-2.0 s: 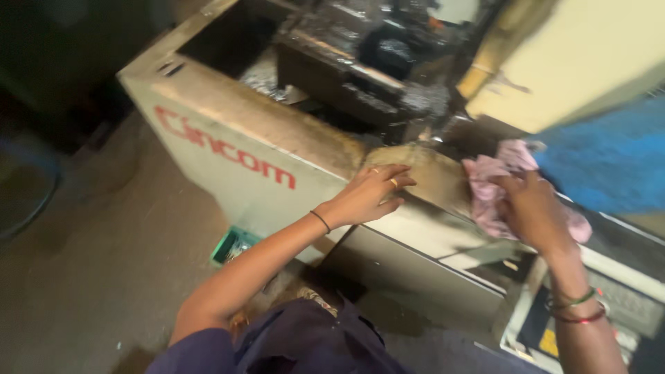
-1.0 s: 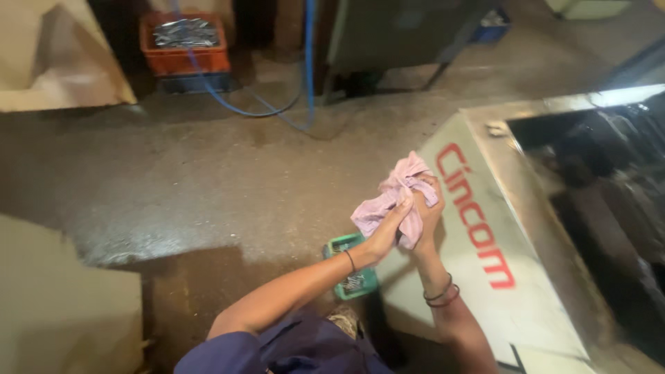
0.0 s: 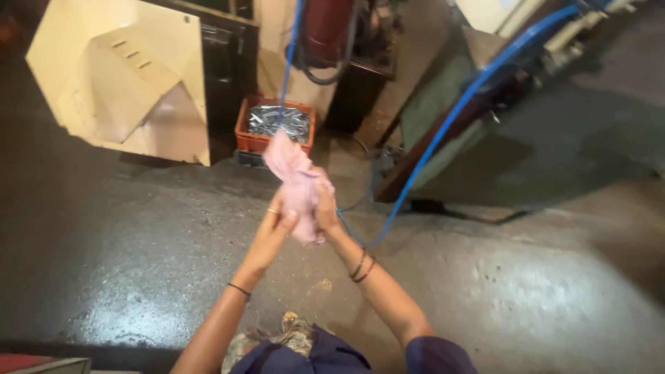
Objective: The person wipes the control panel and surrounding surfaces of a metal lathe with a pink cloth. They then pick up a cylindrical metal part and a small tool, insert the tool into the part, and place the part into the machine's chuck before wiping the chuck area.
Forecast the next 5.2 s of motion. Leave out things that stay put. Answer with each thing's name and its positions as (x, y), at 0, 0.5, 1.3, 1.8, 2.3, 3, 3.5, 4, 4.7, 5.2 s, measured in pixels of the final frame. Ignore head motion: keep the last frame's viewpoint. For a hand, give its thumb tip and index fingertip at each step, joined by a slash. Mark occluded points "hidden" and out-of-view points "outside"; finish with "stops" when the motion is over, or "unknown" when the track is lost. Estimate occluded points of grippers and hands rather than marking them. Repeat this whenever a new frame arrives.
pink cloth: (297, 187) (187, 181) outside outside outside outside hidden hidden hidden hidden
left hand: (294, 215)/(287, 191) (180, 175)/(155, 156) outside outside outside outside unknown
right hand: (317, 192)/(317, 187) (217, 207)/(209, 188) outside outside outside unknown

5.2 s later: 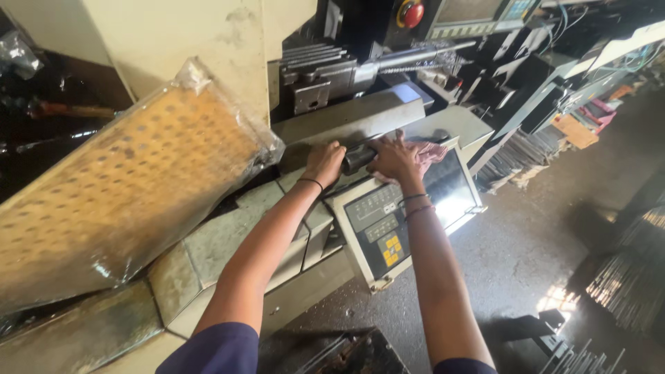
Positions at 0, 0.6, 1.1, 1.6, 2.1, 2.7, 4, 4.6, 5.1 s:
pink cloth: (423, 157) (414, 153) (416, 150) (406, 134) (295, 259) outside outside outside outside
cylindrical metal part: (363, 157) (354, 156) (350, 155) (348, 152) (270, 235) outside outside outside outside
thin metal pin: hidden hidden (319, 174) (298, 224) outside outside outside outside hidden
left hand: (336, 161)/(342, 156) (327, 152)/(329, 150) (309, 185)/(304, 176) (278, 243)/(291, 241) outside outside outside outside outside
right hand: (371, 171)/(369, 143) (367, 163)/(362, 141) (367, 161)/(357, 142) (360, 152)/(352, 138) (264, 257)/(250, 254) outside outside outside outside

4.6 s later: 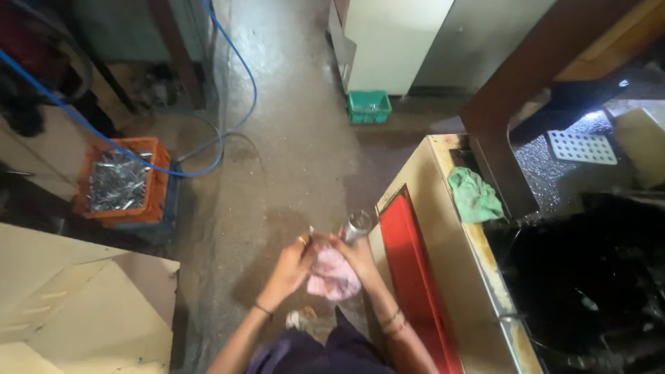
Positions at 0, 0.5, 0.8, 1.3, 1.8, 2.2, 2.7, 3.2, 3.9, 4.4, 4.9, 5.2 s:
pink cloth: (334, 274) (345, 261) (369, 260) (428, 235) (459, 130) (539, 60) outside outside (659, 23) stops
cylindrical metal part: (356, 228) (380, 219) (418, 234) (477, 207) (508, 160) (529, 152) (605, 130) (627, 126) (635, 11) outside outside outside
thin metal pin: (311, 235) hidden hidden hidden hidden hidden hidden hidden outside outside outside outside
left hand: (314, 244)/(315, 239) (337, 238)/(342, 239) (365, 245)/(379, 244) (440, 215)/(439, 213) (467, 95)/(466, 96) (548, 21)/(548, 22) outside unknown
right hand: (331, 236)/(338, 236) (354, 219)/(359, 224) (395, 224)/(398, 229) (454, 196)/(458, 201) (490, 152)/(489, 160) (518, 143)/(514, 150) (591, 123)/(588, 133) (618, 119)/(617, 124) (611, 9)/(618, 12) outside outside outside

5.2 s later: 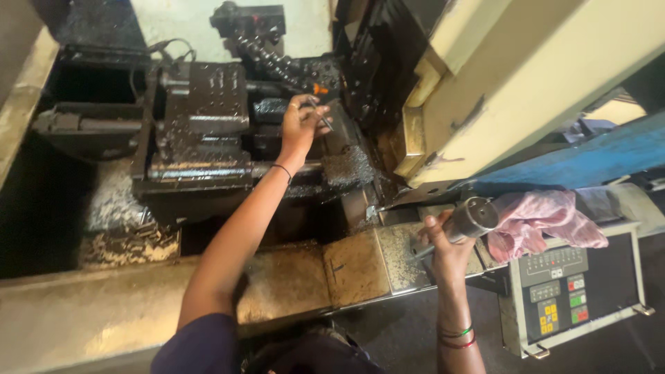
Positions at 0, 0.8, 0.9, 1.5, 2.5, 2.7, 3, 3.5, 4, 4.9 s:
cylindrical metal part: (469, 220) (451, 217) (445, 210) (419, 210) (424, 215) (422, 219) (418, 219) (422, 218) (372, 220) (302, 105)
left hand: (320, 108)/(314, 102) (323, 102)/(320, 101) (324, 104)/(323, 102) (326, 103)/(325, 100) (332, 107)/(331, 99) (334, 107)/(332, 100) (335, 107)/(334, 99) (336, 106)/(335, 98) (337, 106)/(337, 97) (330, 113)/(337, 106)
right hand: (428, 219)/(439, 220) (409, 218)/(416, 224) (405, 214)/(410, 225) (389, 217)/(400, 221) (393, 224)/(402, 223) (392, 226)/(401, 225) (389, 225)/(398, 224) (391, 225)/(399, 224) (364, 232)/(376, 219) (316, 120)/(325, 94)

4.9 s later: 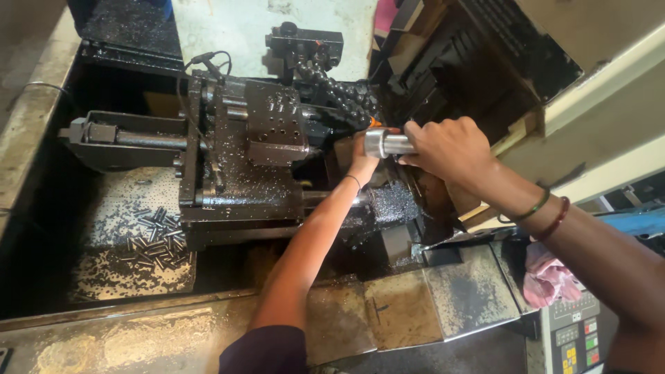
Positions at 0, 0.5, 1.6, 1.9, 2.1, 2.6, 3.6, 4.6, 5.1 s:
cylindrical metal part: (391, 144) (391, 142) (388, 138) (388, 135) (391, 134) (364, 134) (375, 120) (367, 131) (366, 127)
black coolant hose with orange nozzle: (340, 96) (340, 96) (340, 96) (340, 96) (340, 96) (340, 96) (343, 84) (348, 80) (348, 80)
right hand: (402, 161)/(421, 138) (405, 159)/(421, 137) (406, 151)/(417, 135) (409, 150)/(422, 131) (405, 153)/(419, 129) (376, 155)/(393, 133) (384, 147)/(404, 121) (380, 151)/(398, 126) (387, 139)/(400, 122)

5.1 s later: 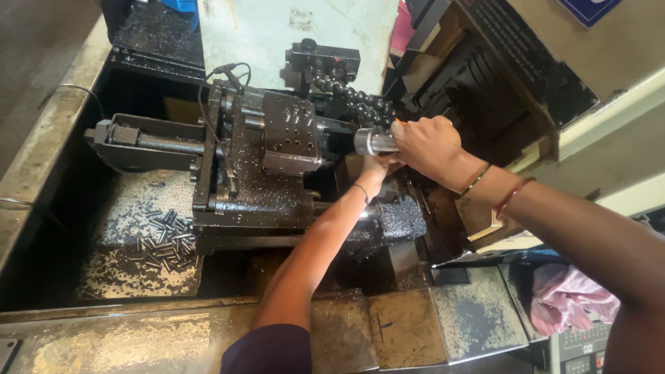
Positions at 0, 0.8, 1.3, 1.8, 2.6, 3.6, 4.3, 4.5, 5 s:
cylindrical metal part: (377, 142) (384, 145) (384, 144) (378, 141) (389, 141) (504, 259) (627, 260) (599, 247) (579, 235)
thin metal pin: hidden hidden hidden hidden hidden (392, 158) (596, 252) (652, 278) (611, 238)
left hand: (402, 154)/(398, 144) (395, 153)/(396, 142) (397, 152)/(397, 143) (396, 149)/(400, 144) (398, 145)/(397, 140) (399, 163)/(398, 155) (636, 312)/(631, 293) (648, 292)/(642, 276) (620, 246)/(615, 236)
right hand: (397, 154)/(411, 138) (394, 159)/(408, 138) (396, 160)/(411, 139) (394, 163)/(414, 141) (401, 165)/(425, 141) (484, 291)/(500, 269) (614, 279)/(634, 266) (594, 261)/(608, 246) (586, 240)/(590, 229)

